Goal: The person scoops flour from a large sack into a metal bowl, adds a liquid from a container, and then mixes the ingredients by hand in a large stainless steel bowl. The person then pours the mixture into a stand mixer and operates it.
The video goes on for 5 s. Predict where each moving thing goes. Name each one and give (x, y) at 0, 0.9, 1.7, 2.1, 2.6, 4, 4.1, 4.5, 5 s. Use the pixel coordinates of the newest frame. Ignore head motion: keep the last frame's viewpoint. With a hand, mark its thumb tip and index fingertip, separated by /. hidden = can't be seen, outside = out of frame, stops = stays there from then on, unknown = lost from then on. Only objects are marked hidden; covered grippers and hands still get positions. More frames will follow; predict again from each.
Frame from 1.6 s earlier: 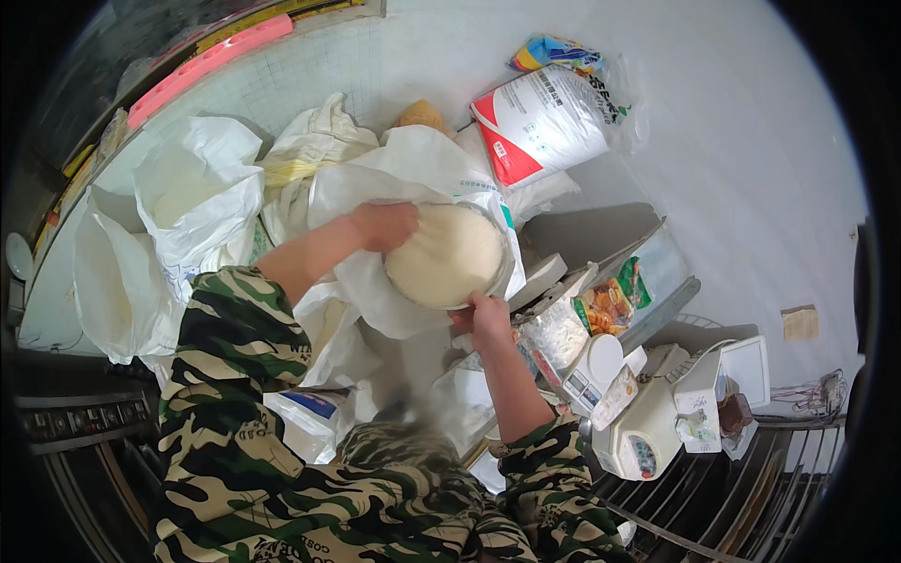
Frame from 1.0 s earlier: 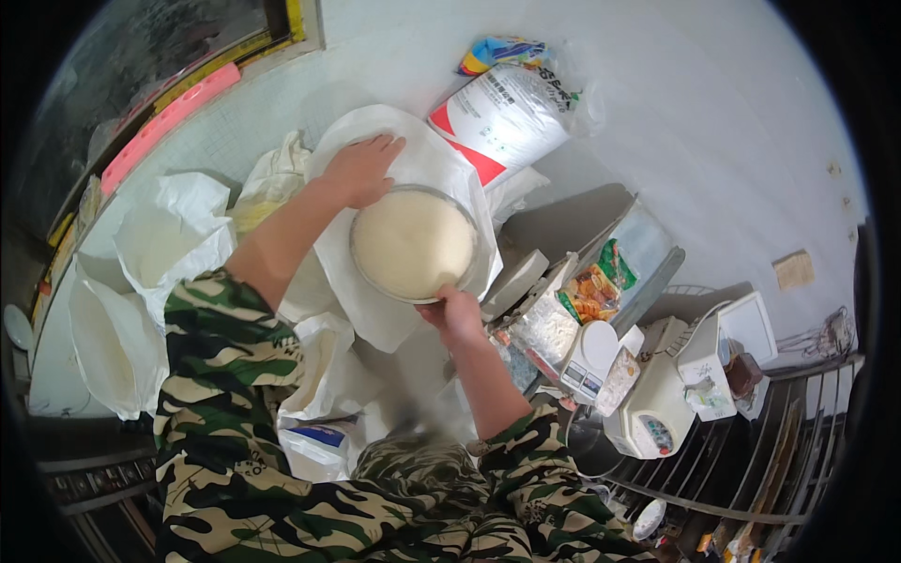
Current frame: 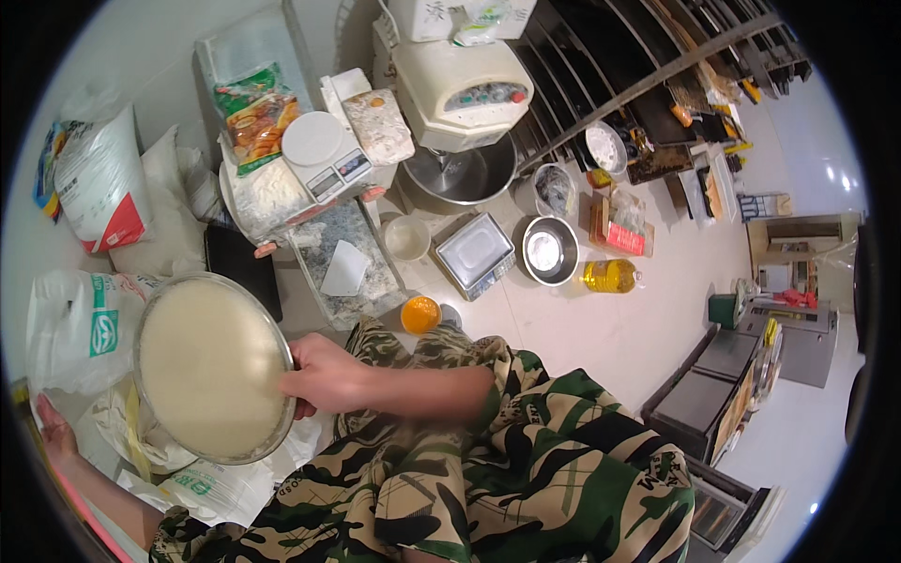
metal flour bowl: (214, 369) (380, 310) (375, 255) (388, 214) (402, 157) (410, 36) (408, 37) (401, 39) (388, 71)
left hand: (42, 422)/(42, 404) (292, 362)/(312, 333) (315, 322)/(324, 292) (317, 272)/(332, 250) (318, 190)/(342, 181) (351, 40)/(368, 49) (351, 40)/(367, 49) (340, 48)/(355, 57) (320, 88)/(342, 90)
right hand: (278, 382)/(274, 389) (456, 314)/(446, 321) outside outside (420, 11)/(420, 10) (410, 18)/(411, 21) (417, 23)/(412, 23) outside (416, 8)/(420, 8)

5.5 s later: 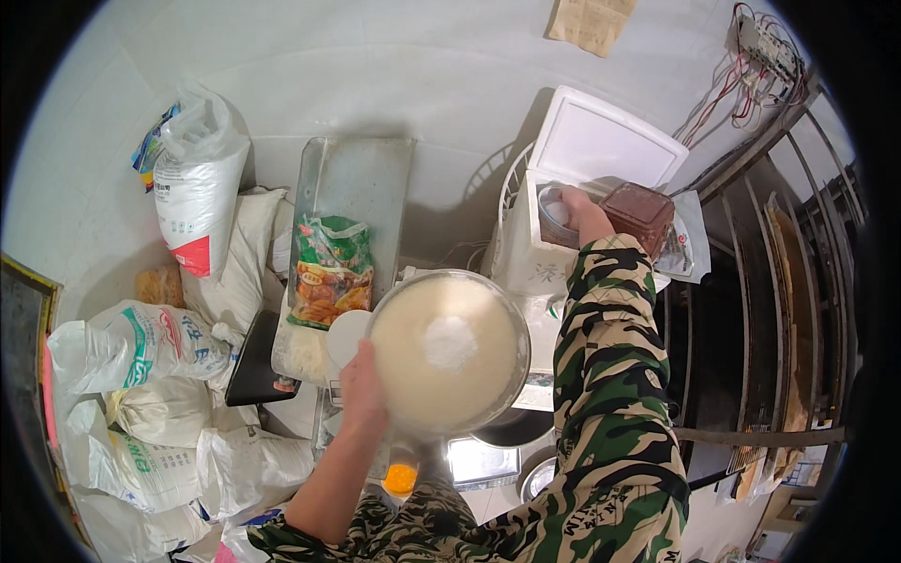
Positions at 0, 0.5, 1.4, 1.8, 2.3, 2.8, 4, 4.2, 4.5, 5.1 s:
metal flour bowl: (448, 352) (451, 348) (396, 417) (318, 541) outside outside outside outside outside outside
left hand: (364, 340)/(393, 343) (372, 337)/(399, 340) (325, 423)/(354, 415) (275, 547)/(297, 540) outside outside outside outside outside outside
right hand: (556, 193)/(552, 196) (562, 184)/(558, 184) (389, 432)/(396, 416) outside/(290, 537) outside outside outside outside outside outside

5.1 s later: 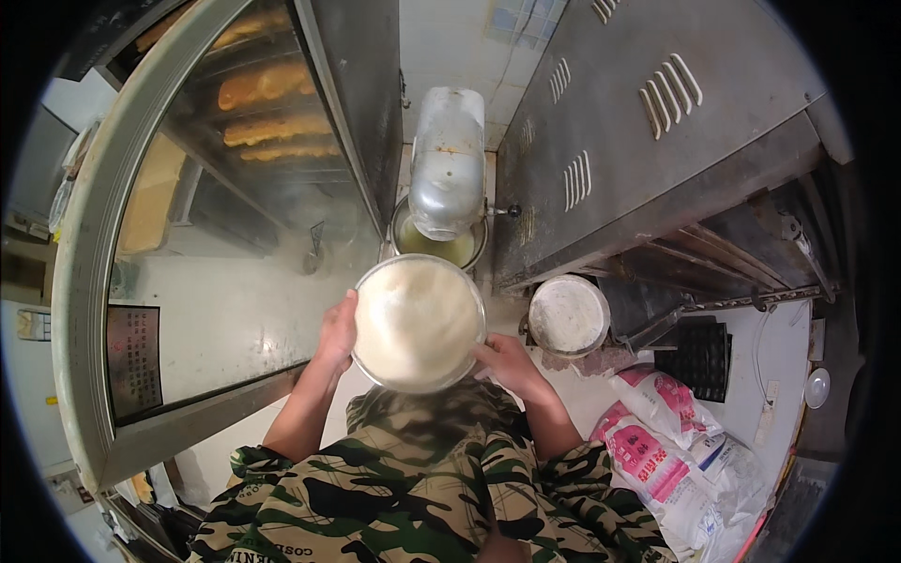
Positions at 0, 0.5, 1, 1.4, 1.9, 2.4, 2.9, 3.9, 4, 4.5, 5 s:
metal flour bowl: (418, 322) (350, 310) (346, 348) (324, 364) (348, 348) (359, 344) (345, 343) (350, 334) stops
glass proofing cabinet door: (218, 232) (218, 232) (206, 189) (220, 153) (255, 121) stops
left hand: (351, 291)/(372, 301) (291, 278)/(315, 288) (279, 351)/(303, 348) (262, 380)/(285, 374) (277, 358)/(298, 354) (288, 340)/(310, 337) (276, 347)/(298, 341) (279, 337)/(302, 334) stops
right hand: (472, 347)/(467, 347) (484, 345)/(483, 342) (263, 207)/(262, 195) (261, 187)/(261, 172) (513, 372)/(522, 375) (508, 409)/(511, 408) (501, 396)/(503, 390) stops

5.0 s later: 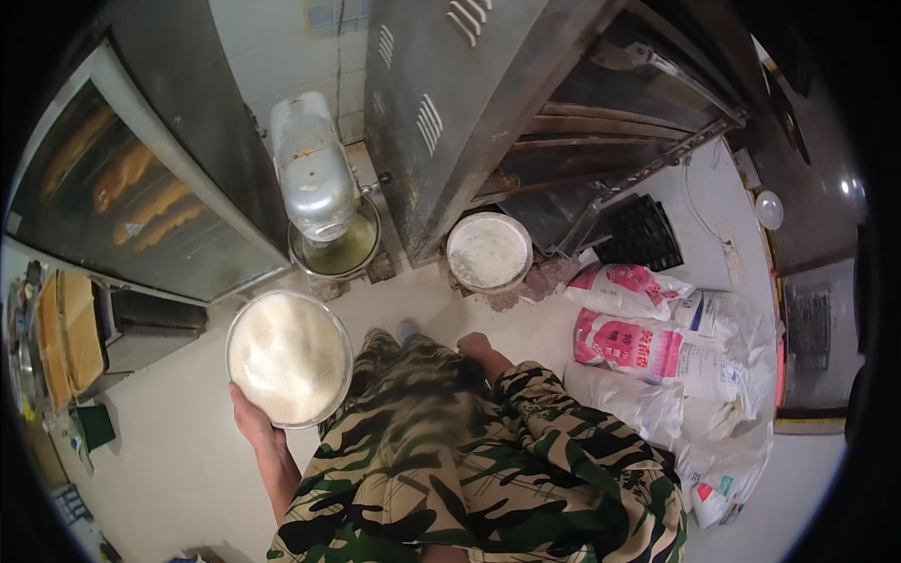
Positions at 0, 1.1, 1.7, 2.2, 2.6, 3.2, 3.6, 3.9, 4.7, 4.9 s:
metal flour bowl: (289, 359) (293, 369) (291, 387) (306, 401) (309, 409) (306, 404) (306, 401) (306, 409) (304, 403) (304, 384)
left hand: (230, 386)/(249, 373) (242, 409)/(257, 393) (260, 445)/(269, 425) (284, 465)/(291, 447) (291, 473)/(297, 451) (290, 474)/(295, 451) (291, 475)/(295, 453) (288, 475)/(294, 452) (279, 465)/(286, 444) (266, 439)/(277, 422)
right hand: (460, 352)/(462, 351) (461, 346)/(464, 343) (405, 233)/(410, 230) (377, 189)/(381, 181) (374, 183)/(387, 186) (376, 182)/(389, 185) (373, 184)/(387, 186) (375, 180)/(389, 182) (376, 185)/(386, 184) (382, 191)/(387, 188)

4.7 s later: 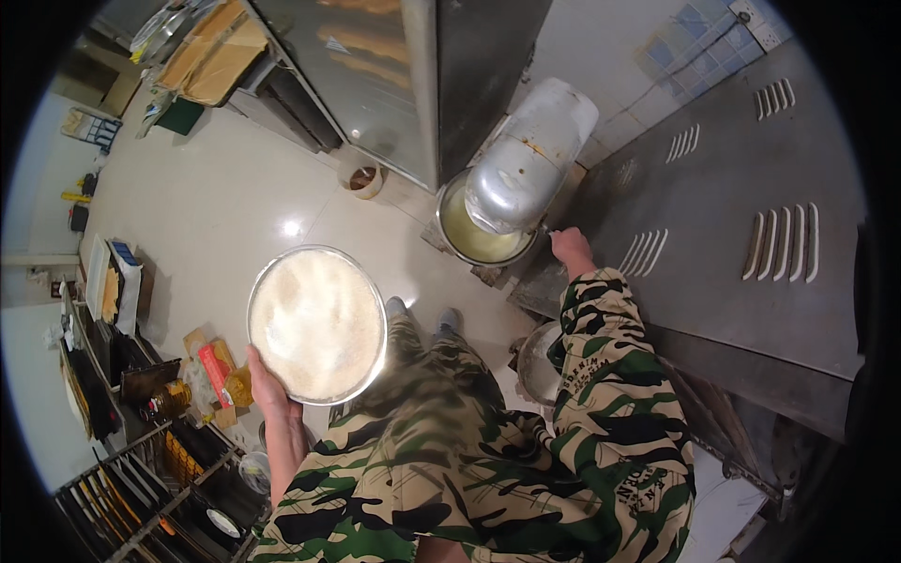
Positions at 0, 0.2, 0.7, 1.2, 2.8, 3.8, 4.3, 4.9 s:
metal flour bowl: (317, 325) (334, 310) (407, 274) (456, 291) (469, 268) (498, 395) (530, 394) (529, 378)
left hand: (249, 345)/(273, 332) (262, 318)/(285, 309) (345, 236)/(363, 248) (422, 249)/(427, 267) (443, 248)/(443, 255) (445, 220)/(446, 228) (436, 223)/(437, 232) (438, 227)/(437, 230)
right hand: (558, 233)/(566, 240) (557, 244)/(562, 245) (538, 258)/(548, 261) (507, 304)/(494, 301) (584, 266)/(549, 260) (474, 424)/(475, 424) (510, 407)/(507, 406) (501, 387)/(497, 387)

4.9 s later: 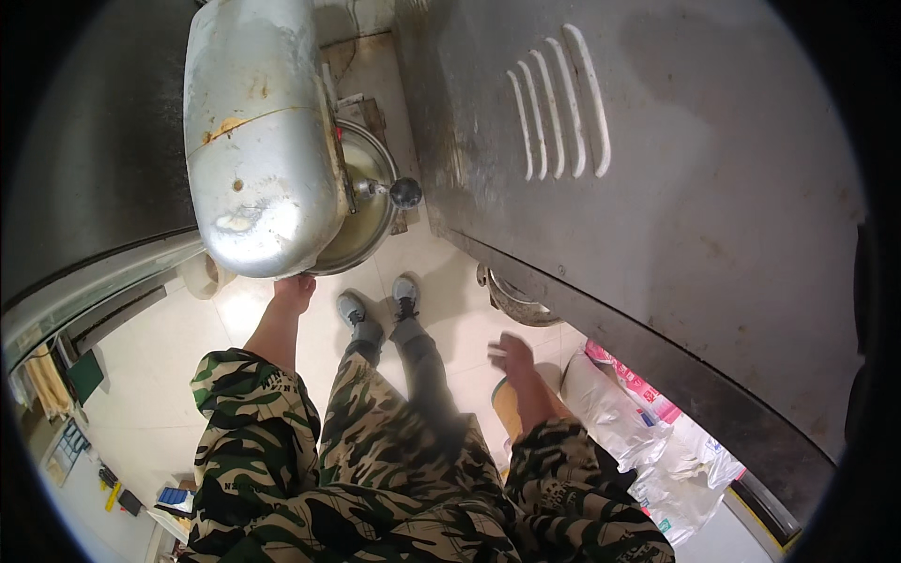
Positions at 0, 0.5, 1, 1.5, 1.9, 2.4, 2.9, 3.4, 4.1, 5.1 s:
left hand: (295, 257)/(298, 261) (298, 255)/(303, 262) (303, 257)/(302, 258) (301, 258)/(302, 260) (302, 256)/(302, 259) (303, 258)/(304, 260) (298, 255)/(304, 261) (297, 255)/(302, 263) (288, 260)/(305, 263) (198, 478)/(205, 457)
right hand: (506, 338)/(502, 337) (507, 429)/(503, 429) (500, 429)/(498, 428) (497, 428)/(496, 426) (495, 427)/(493, 426) (493, 426)/(493, 424) (493, 424)/(492, 423) (492, 424)/(492, 423) (492, 424)/(493, 421) (368, 293)/(373, 273)

